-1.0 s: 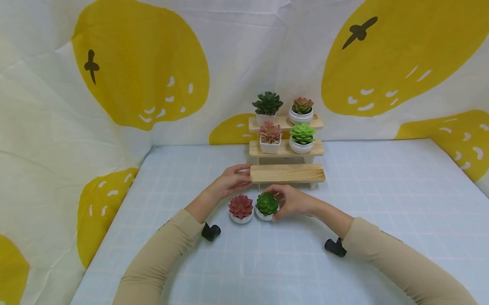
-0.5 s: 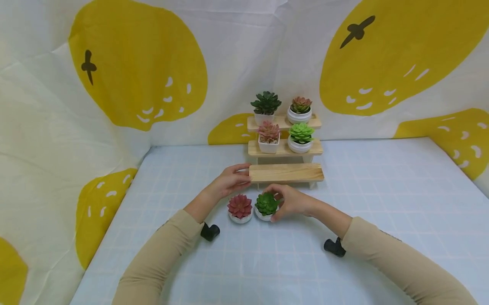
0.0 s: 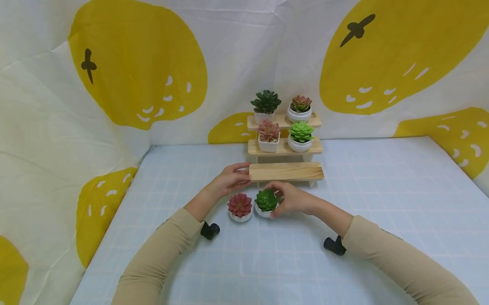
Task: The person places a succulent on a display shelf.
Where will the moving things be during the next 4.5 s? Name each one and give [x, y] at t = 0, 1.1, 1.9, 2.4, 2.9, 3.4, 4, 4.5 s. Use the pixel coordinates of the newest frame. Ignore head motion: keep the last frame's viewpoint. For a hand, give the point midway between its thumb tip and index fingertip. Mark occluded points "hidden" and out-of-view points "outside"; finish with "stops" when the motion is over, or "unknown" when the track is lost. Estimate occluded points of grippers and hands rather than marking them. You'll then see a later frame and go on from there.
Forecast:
green succulent in round white pot: [266, 202] [268, 181] [269, 168] stops
right hand: [266, 205] [269, 182] [270, 170] [270, 165] [270, 164] [273, 165] [284, 171] [283, 184]

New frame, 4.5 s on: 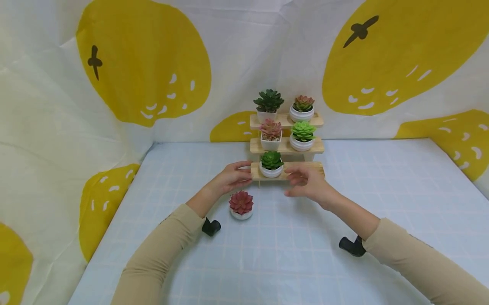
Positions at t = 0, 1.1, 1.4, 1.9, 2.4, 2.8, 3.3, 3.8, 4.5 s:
red succulent in round white pot: [241, 205] [241, 205] [242, 205] [243, 206] [249, 206] [259, 204] [277, 198] [297, 183] hidden
right hand: [285, 183] [244, 208] [242, 209] [242, 208] [247, 209] [259, 205] [276, 201] [296, 184] unknown

